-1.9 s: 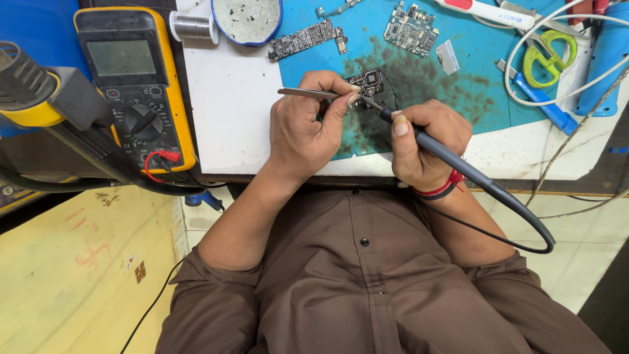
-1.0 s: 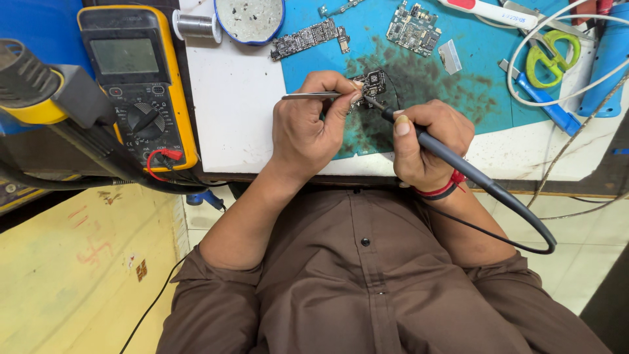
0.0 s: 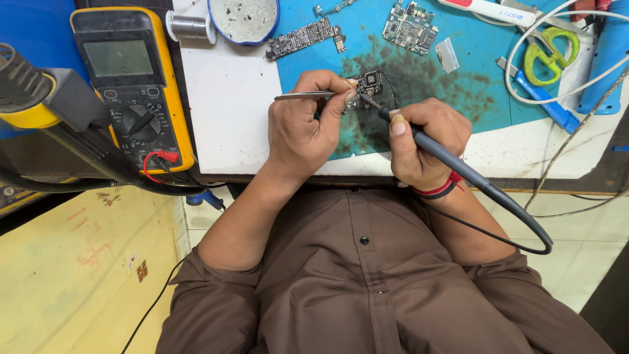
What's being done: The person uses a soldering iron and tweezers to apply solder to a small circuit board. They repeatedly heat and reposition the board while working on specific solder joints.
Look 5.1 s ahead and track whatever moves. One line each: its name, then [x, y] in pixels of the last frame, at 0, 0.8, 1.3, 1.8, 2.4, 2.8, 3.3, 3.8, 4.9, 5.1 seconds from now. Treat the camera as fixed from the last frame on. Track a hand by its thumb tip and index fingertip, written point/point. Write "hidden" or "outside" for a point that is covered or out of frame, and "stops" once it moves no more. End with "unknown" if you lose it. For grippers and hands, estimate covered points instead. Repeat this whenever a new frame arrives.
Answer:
dark grey soldering iron: [437, 149] [438, 149] [437, 149] [435, 149] [410, 136] [401, 125] [390, 119] [439, 144] [431, 149] [431, 149]
metal tweezers: [314, 94] [314, 94] [313, 94] [313, 94] [294, 90] [301, 92] [293, 91] [301, 91] stops
left hand: [349, 90]/[341, 85] [349, 90]/[342, 86] [349, 89]/[341, 84] [349, 88]/[341, 85] [334, 80]/[325, 73] [337, 85]/[330, 78] [334, 84]/[323, 79] [338, 84]/[331, 81] stops
right hand: [397, 114]/[400, 119] [399, 112]/[402, 117] [398, 111]/[401, 116] [398, 111]/[401, 116] [386, 105]/[389, 94] [384, 103]/[388, 81] [361, 111]/[376, 79] [401, 117]/[408, 109] [391, 114]/[396, 116] [390, 115]/[395, 115]

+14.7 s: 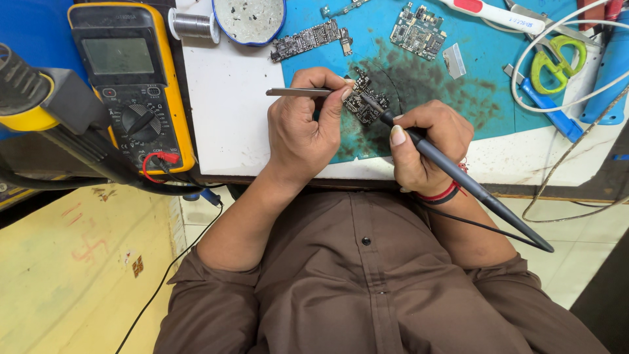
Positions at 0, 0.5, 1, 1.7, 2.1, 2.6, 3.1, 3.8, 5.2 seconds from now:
dark grey soldering iron: [437, 157] [440, 159] [438, 158] [437, 158] [438, 159] [400, 128] [387, 123] [412, 120] [445, 153]
metal tweezers: [309, 92] [309, 93] [309, 93] [309, 92] [310, 89] [283, 82] [203, 36] [189, 47] [314, 88]
left hand: [347, 86]/[341, 85] [346, 87]/[340, 86] [347, 86]/[341, 85] [347, 87]/[341, 86] [346, 83]/[340, 82] [328, 77]/[321, 69] [239, 12]/outside [228, 22]/[222, 13] [351, 83]/[349, 77]
right hand: [396, 125]/[402, 122] [399, 127]/[406, 124] [397, 125]/[405, 122] [395, 124]/[403, 123] [398, 124]/[404, 124] [374, 104]/[387, 82] [359, 115]/[376, 81] [392, 98]/[417, 74] [403, 119]/[407, 124]

